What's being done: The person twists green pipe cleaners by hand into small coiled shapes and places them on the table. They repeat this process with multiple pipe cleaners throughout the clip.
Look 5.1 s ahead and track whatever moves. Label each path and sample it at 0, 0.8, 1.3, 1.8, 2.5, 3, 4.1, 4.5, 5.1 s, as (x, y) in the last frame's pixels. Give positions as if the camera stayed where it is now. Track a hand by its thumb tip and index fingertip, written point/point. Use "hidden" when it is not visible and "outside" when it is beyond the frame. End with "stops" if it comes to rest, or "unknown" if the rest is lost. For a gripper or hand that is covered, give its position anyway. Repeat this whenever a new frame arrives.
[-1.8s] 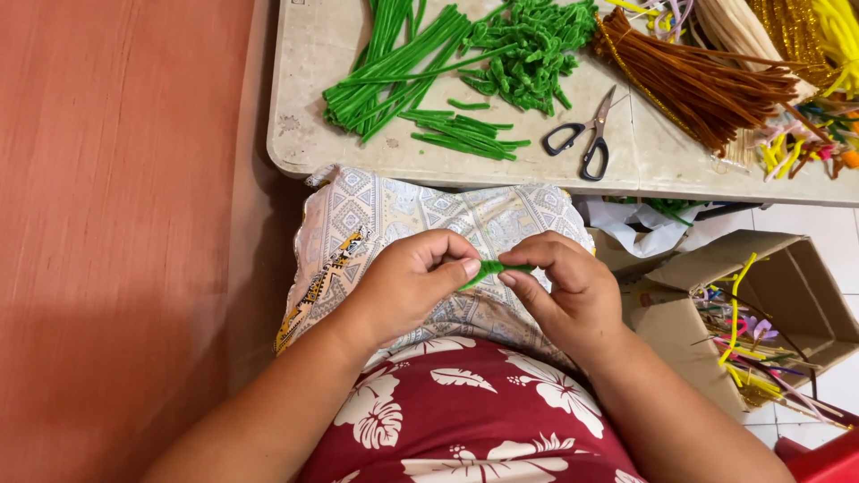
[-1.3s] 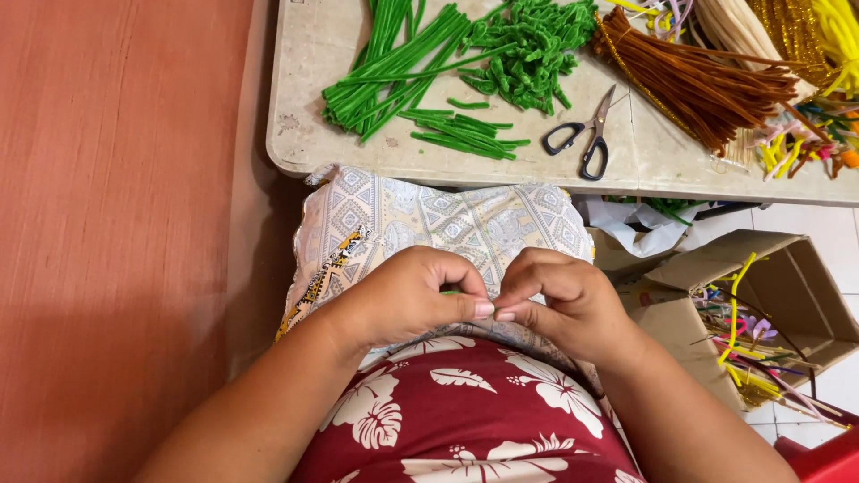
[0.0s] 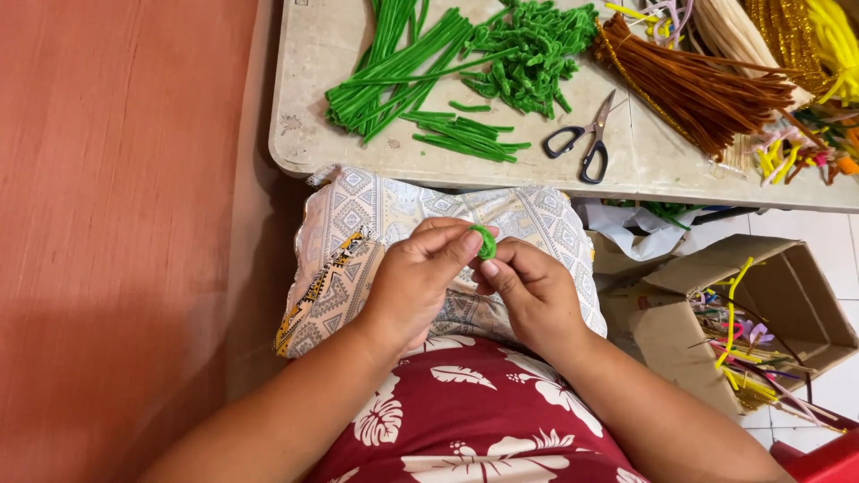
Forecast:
small twisted green pipe cleaner leaf: (485, 243) (480, 253) (475, 258) (491, 172) hidden hidden hidden hidden hidden
long green pipe cleaner piece: hidden hidden hidden hidden hidden hidden (443, 185) (464, 225) (474, 237)
short green pipe cleaner piece: hidden hidden hidden hidden hidden hidden (479, 206) (534, 238) (497, 232)
left hand: (474, 230)/(488, 233) (464, 217)/(487, 240) (471, 233)/(486, 244) (426, 226)/(428, 205) (406, 240)/(409, 218) (414, 236)/(414, 217) (466, 263)/(488, 243) (432, 235)/(440, 236) (464, 255)/(473, 253)
right hand: (487, 262)/(477, 272) (480, 275)/(472, 295) (476, 271)/(471, 276) (488, 166)/(493, 180) (480, 138)/(477, 130) (502, 110)/(501, 112) (478, 209)/(465, 195) (490, 244)/(510, 198) (509, 250)/(473, 236)

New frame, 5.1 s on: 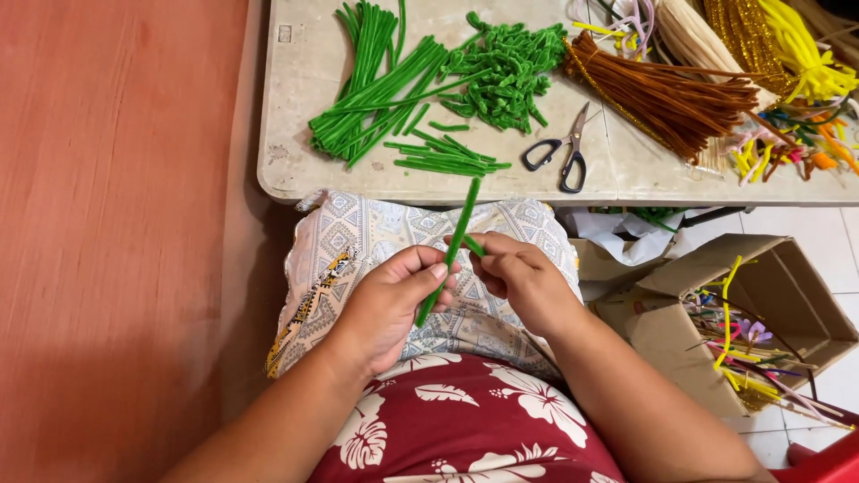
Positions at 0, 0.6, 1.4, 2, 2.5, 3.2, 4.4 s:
long green pipe cleaner piece: (451, 251) (461, 259) (460, 255) (458, 254) (463, 265) (454, 261) (465, 272)
short green pipe cleaner piece: (474, 246) (453, 259) (446, 260) (451, 262) (449, 266) (450, 270) (456, 277)
left hand: (443, 269)/(452, 267) (449, 271)/(454, 263) (447, 269)/(451, 257) (446, 266)/(451, 259) (454, 270)/(458, 273) (450, 270)/(449, 276) (453, 287)/(452, 294)
right hand: (486, 262)/(452, 251) (471, 271)/(473, 254) (475, 257)/(465, 264) (480, 250)/(470, 247) (454, 267)/(461, 264) (473, 270)/(471, 250) (464, 276)/(466, 272)

